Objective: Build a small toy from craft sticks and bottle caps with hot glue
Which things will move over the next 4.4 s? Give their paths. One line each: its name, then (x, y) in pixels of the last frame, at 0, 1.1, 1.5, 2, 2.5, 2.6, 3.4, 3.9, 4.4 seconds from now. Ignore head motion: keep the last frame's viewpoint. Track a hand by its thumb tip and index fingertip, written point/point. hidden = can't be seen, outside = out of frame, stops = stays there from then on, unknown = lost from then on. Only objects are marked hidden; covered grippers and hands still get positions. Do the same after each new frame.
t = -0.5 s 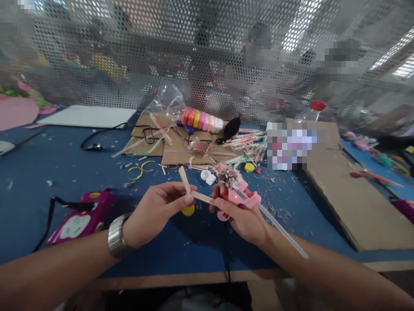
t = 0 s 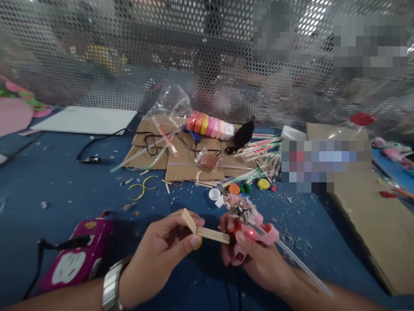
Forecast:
pink hot glue gun: (251, 226) (253, 240) (253, 236) (260, 248) (269, 234) (267, 234) (258, 242) (255, 243) (258, 254)
bundle of wooden craft sticks: (190, 222) (203, 230) (205, 235) (191, 225) (215, 238) (222, 250) (199, 239) (194, 236) (201, 237)
bundle of wooden craft sticks: (213, 235) (220, 255) (221, 253) (222, 265) (234, 229) (232, 230) (223, 247) (214, 251) (214, 251)
left hand: (205, 234)/(204, 229) (216, 257)/(213, 243) (216, 256)/(213, 246) (212, 251)/(205, 233) (209, 253)/(208, 260) (207, 259)/(207, 269) (198, 228)/(194, 231) (203, 229)/(192, 222) (216, 254)/(196, 236)
right hand: (237, 235)/(228, 233) (227, 256)/(228, 244) (228, 254)/(227, 242) (231, 267)/(231, 254) (238, 239)/(234, 227) (241, 241)/(234, 230) (238, 248)/(230, 241) (232, 258)/(235, 251) (238, 273)/(237, 262)

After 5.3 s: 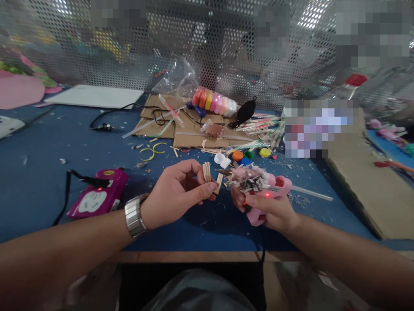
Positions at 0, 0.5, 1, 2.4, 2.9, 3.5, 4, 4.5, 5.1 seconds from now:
pink hot glue gun: (261, 185) (262, 186) (263, 188) (263, 187) (263, 187) (263, 186) (264, 186) (266, 186) (256, 163)
bundle of wooden craft sticks: (207, 174) (213, 181) (214, 183) (214, 183) (213, 183) (213, 183) (213, 182) (212, 180) (205, 168)
left hand: (223, 186)/(200, 185) (225, 200)/(205, 190) (225, 204)/(207, 193) (227, 207)/(207, 193) (227, 209)/(207, 194) (225, 207)/(208, 194) (224, 200)/(208, 193) (223, 198)/(208, 192) (216, 179)/(203, 178)
right hand: (246, 198)/(238, 193) (248, 201)/(234, 184) (246, 203)/(233, 187) (247, 201)/(238, 192) (245, 201)/(235, 191) (248, 201)/(244, 196) (247, 201)/(233, 182) (251, 201)/(240, 188) (233, 168)/(234, 180)

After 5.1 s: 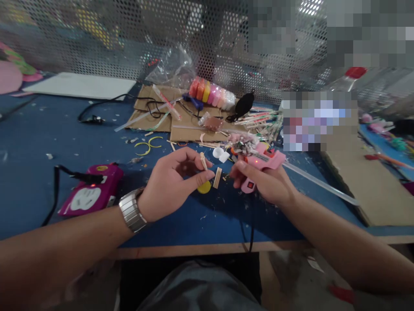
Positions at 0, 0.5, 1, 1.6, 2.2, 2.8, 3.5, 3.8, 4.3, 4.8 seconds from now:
pink hot glue gun: (256, 156) (228, 159) (227, 163) (229, 163) (249, 156) (270, 147) (269, 155) (273, 156) stops
bundle of wooden craft sticks: (204, 162) (205, 178) (200, 175) (189, 163) (187, 161) (193, 159) (210, 166) (211, 166) (214, 168) (214, 170)
bundle of wooden craft sticks: (217, 178) (217, 178) (219, 182) (220, 181) (222, 169) (231, 155) (233, 167) (235, 171) (238, 171) (240, 172)
left hand: (216, 173)/(202, 172) (217, 185)/(203, 186) (218, 188)/(200, 174) (218, 170)/(213, 161) (213, 160)/(215, 162) (200, 152)/(194, 167) (211, 165)/(208, 167) (212, 166)/(209, 169) (217, 170)/(210, 169) (216, 173)/(210, 170)
right hand: (233, 162)/(233, 174) (224, 182)/(217, 170) (221, 182)/(221, 173) (227, 179)/(225, 172) (226, 174)/(230, 172) (236, 163)/(251, 154) (238, 171)/(251, 162) (241, 175)/(254, 164) stops

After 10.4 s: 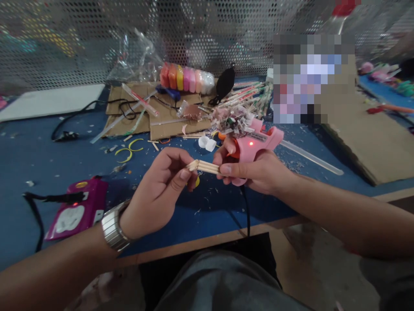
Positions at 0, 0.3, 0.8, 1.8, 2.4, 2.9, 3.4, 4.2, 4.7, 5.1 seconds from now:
bundle of wooden craft sticks: (192, 166) (192, 166) (194, 167) (198, 172) (198, 172) (198, 172) (199, 173) (200, 176) stops
bundle of wooden craft sticks: (209, 168) (209, 168) (211, 168) (213, 171) (213, 171) (212, 172) stops
left hand: (194, 168)/(190, 167) (193, 169)/(189, 167) (194, 170)/(187, 169) (198, 172)/(193, 174) (199, 173)/(194, 173) (200, 175)/(194, 174) (201, 174)/(195, 175) (200, 176)/(193, 178) stops
right hand: (217, 173)/(232, 154) (216, 171)/(233, 153) (218, 171)/(234, 154) (218, 176)/(233, 155) (217, 175)/(233, 156) (216, 175)/(235, 159) (216, 178)/(235, 158) (216, 176)/(235, 162) stops

